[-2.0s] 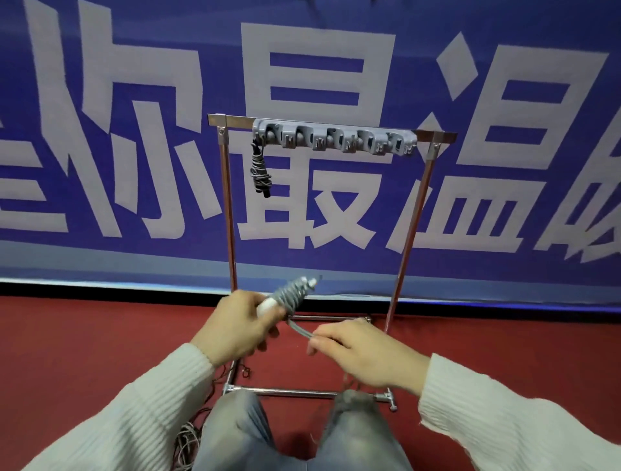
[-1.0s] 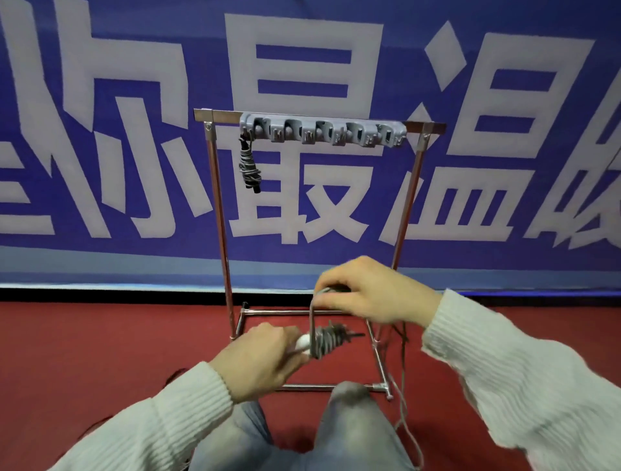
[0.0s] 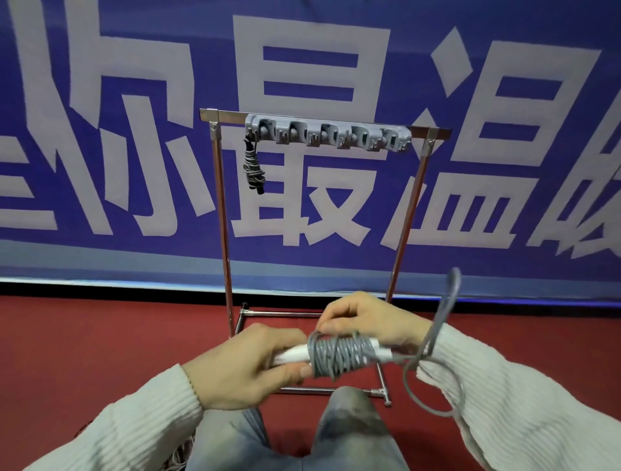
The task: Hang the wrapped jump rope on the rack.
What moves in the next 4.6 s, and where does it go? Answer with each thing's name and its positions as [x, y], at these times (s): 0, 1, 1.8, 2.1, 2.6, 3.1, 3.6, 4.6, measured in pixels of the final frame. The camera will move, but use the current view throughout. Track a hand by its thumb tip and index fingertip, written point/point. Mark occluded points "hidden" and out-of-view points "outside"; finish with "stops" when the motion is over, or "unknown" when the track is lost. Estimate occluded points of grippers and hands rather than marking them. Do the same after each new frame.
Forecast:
gray jump rope with white handles: [338, 354] [341, 386] [293, 300] [344, 371] [295, 300] [316, 314] [319, 364] [331, 301]
left hand: [313, 369]/[302, 373] [315, 390]/[297, 399] [281, 307]/[273, 324] [322, 374]/[302, 372] [284, 311]/[276, 323] [301, 328]/[304, 345] [319, 364]/[305, 368] [309, 339]/[314, 329]
right hand: [320, 328]/[316, 335] [293, 332]/[317, 339] [311, 341]/[317, 346] [324, 330]/[320, 326] [321, 353]/[320, 352] [318, 345]/[312, 359] [330, 371]/[331, 366] [315, 306]/[317, 315]

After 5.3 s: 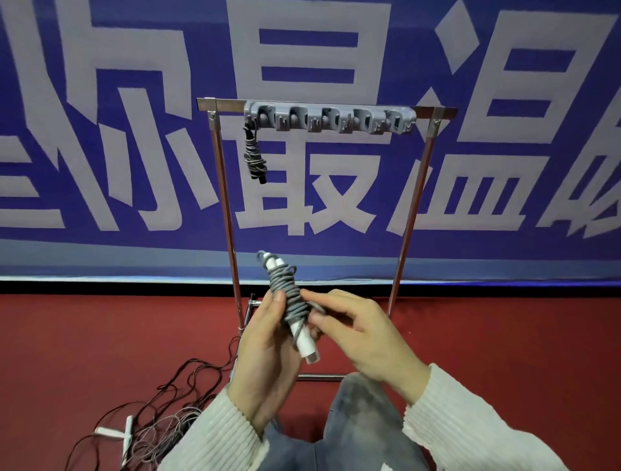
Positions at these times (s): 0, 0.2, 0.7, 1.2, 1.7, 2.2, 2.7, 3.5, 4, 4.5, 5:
gray jump rope with white handles: [289, 302] [292, 305] [296, 304] [289, 286] [290, 285] [298, 289] [297, 280] [301, 284] [289, 284] [297, 286] [290, 285]
left hand: [284, 288]/[299, 279] [275, 291]/[284, 279] [287, 297]/[284, 284] [290, 297]/[295, 291] [283, 296]/[287, 293] [294, 307]/[297, 307] [303, 301]/[308, 299] [300, 309]/[302, 301] [286, 306]/[287, 301] [294, 306]/[299, 304] [283, 286]/[286, 271]
right hand: [314, 312]/[299, 287] [308, 305]/[296, 299] [316, 307]/[295, 280] [308, 300]/[301, 274] [304, 311]/[303, 305] [314, 304]/[313, 310] [308, 308]/[310, 298] [310, 316]/[309, 311] [304, 310]/[303, 304] [307, 314]/[307, 314] [307, 308]/[304, 301]

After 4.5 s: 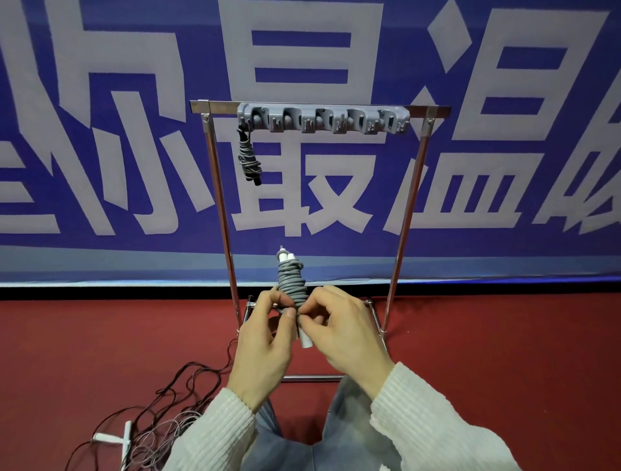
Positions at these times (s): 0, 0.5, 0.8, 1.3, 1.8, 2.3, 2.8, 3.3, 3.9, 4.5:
gray jump rope with white handles: [292, 288] [285, 288] [284, 282] [295, 282] [320, 279] [344, 248] [335, 258] [338, 269] [333, 305] [328, 287]
left hand: [290, 308]/[294, 306] [278, 288]/[281, 273] [281, 285]/[283, 271] [288, 303]/[294, 298] [334, 298]/[324, 299] [343, 268]/[340, 261] [346, 279]/[341, 267] [346, 288]/[350, 265] [346, 316]/[330, 277] [324, 289]/[329, 271]
right hand: [303, 316]/[303, 316] [302, 310]/[300, 303] [293, 315]/[294, 310] [302, 311]/[298, 288] [334, 298]/[335, 291] [353, 262]/[354, 252] [339, 273]/[338, 272] [338, 281]/[336, 282] [333, 295]/[330, 287] [340, 263]/[340, 249]

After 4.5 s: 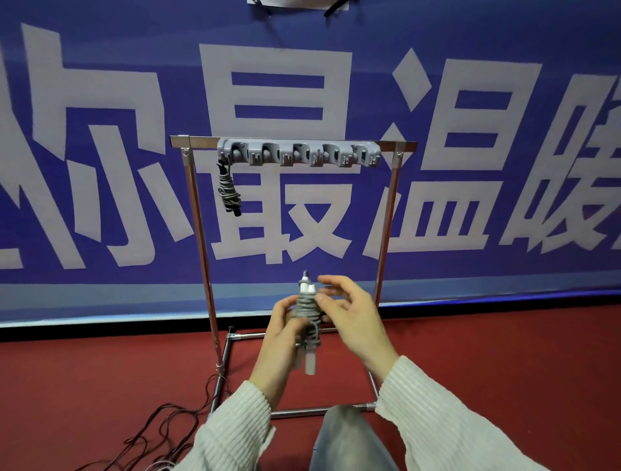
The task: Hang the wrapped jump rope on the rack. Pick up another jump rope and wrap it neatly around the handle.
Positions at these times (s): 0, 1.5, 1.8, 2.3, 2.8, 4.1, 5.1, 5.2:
gray jump rope with white handles: [308, 318] [259, 188] stops
gray jump rope with black handles: hidden hidden hidden hidden [145, 437] outside [129, 301] [136, 287]
left hand: [303, 320]/[308, 302] [252, 170]/[248, 160] [249, 187]/[238, 176] [211, 255]/[216, 252] [141, 363]/[149, 359] outside [122, 279]/[122, 285] [130, 256]/[129, 260]
right hand: [318, 294]/[318, 279] [263, 173]/[260, 166] [264, 188]/[264, 178] [224, 252]/[218, 254] [193, 356]/[186, 359] [207, 430]/[200, 433] [153, 305]/[150, 323] [167, 302]/[161, 309]

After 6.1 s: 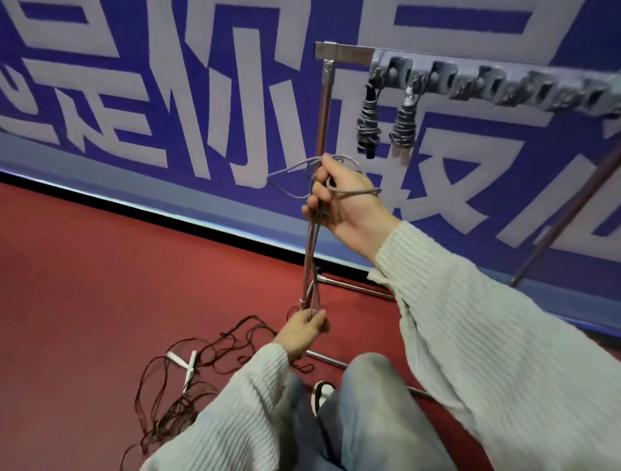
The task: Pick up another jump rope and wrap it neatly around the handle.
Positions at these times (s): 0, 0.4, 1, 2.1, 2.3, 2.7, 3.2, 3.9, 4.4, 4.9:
gray jump rope with black handles: [316, 218] [338, 261] [382, 271] [389, 314] [396, 327] [429, 318] [434, 244] [434, 326] [413, 314] [423, 323]
left hand: [333, 312]/[328, 326] [331, 214]/[336, 217] [349, 193]/[359, 212] [368, 215]/[387, 221] [417, 228]/[434, 241] [422, 217]/[441, 228] [297, 218]/[300, 244] [414, 275]/[422, 294] [378, 256]/[375, 270] [375, 255]/[379, 262]
right hand: [324, 159]/[323, 180] [359, 246]/[345, 281] [424, 271]/[394, 303] [423, 310]/[411, 335] [413, 303]/[399, 291] [391, 286]/[388, 296] [474, 241]/[484, 268] [465, 227]/[436, 238] [441, 275]/[434, 284] [468, 249]/[479, 264]

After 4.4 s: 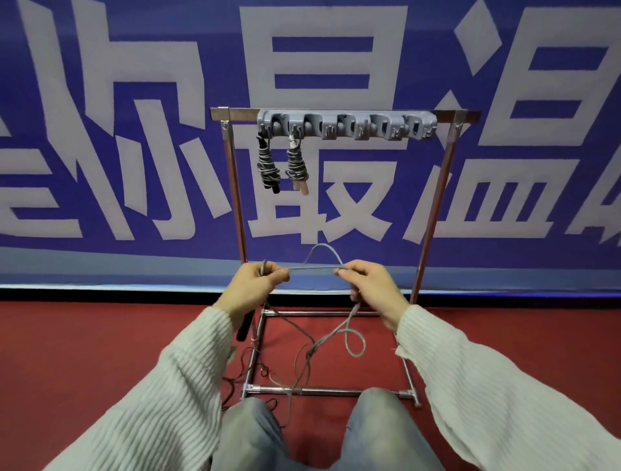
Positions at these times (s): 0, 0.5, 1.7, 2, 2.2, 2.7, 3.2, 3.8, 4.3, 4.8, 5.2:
gray jump rope with black handles: [310, 301] [312, 302] [304, 271] [305, 292] [296, 296] [283, 264] [305, 303] [326, 295] [317, 272] [324, 280] [313, 310]
left hand: [287, 268]/[287, 280] [280, 266]/[284, 271] [163, 273]/[157, 270] [231, 271]/[233, 270] [260, 278]/[268, 269] [305, 229]/[318, 230] [324, 249]/[320, 284] [291, 275]/[287, 283] [320, 320]/[317, 283] [263, 294]/[255, 314] [285, 268]/[289, 284]
right hand: [339, 271]/[336, 279] [351, 246]/[359, 255] [417, 251]/[407, 256] [367, 255]/[368, 257] [347, 282]/[352, 262] [285, 330]/[290, 299] [294, 294]/[281, 281] [345, 275]/[350, 277] [326, 210]/[320, 226] [389, 214]/[384, 222] [329, 313]/[354, 324]

